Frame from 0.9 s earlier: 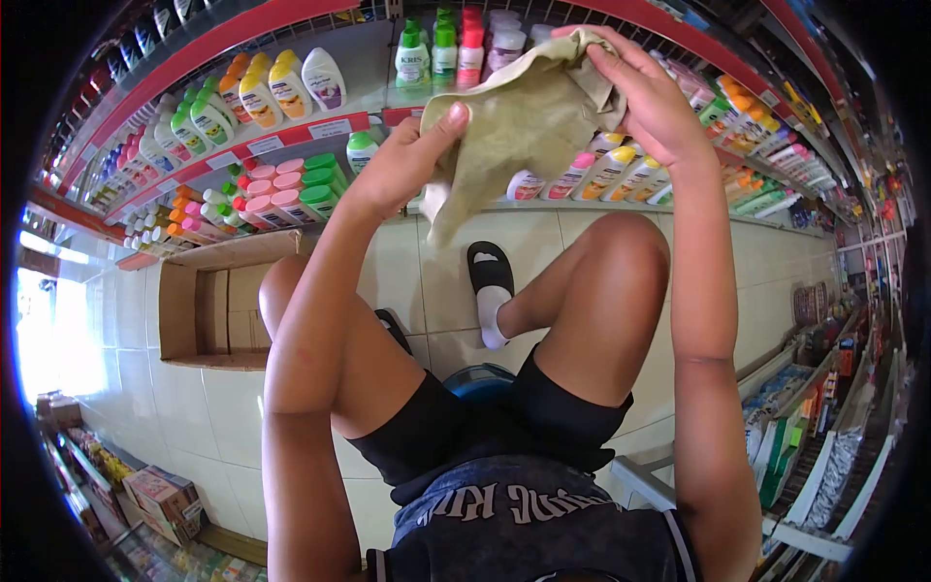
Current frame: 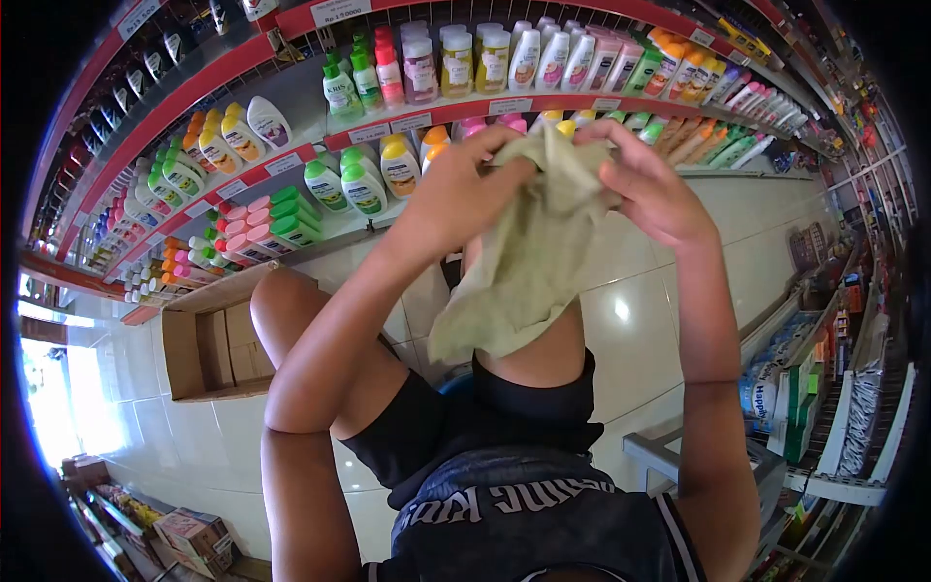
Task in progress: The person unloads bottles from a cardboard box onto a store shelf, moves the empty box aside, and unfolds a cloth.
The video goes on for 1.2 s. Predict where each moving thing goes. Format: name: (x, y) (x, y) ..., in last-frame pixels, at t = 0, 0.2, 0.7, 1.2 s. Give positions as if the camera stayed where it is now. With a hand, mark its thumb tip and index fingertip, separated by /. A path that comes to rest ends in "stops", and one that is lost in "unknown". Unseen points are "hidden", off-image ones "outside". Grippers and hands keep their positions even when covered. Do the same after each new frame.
pale green cloth: (527, 240) (509, 232) (506, 214) (510, 196)
left hand: (526, 161)/(528, 157) (482, 113)/(484, 131) (488, 85)/(499, 90) (446, 74)/(464, 72)
right hand: (593, 166)/(574, 142) (556, 142)/(545, 121) (538, 120)/(520, 84) (589, 60)/(573, 64)

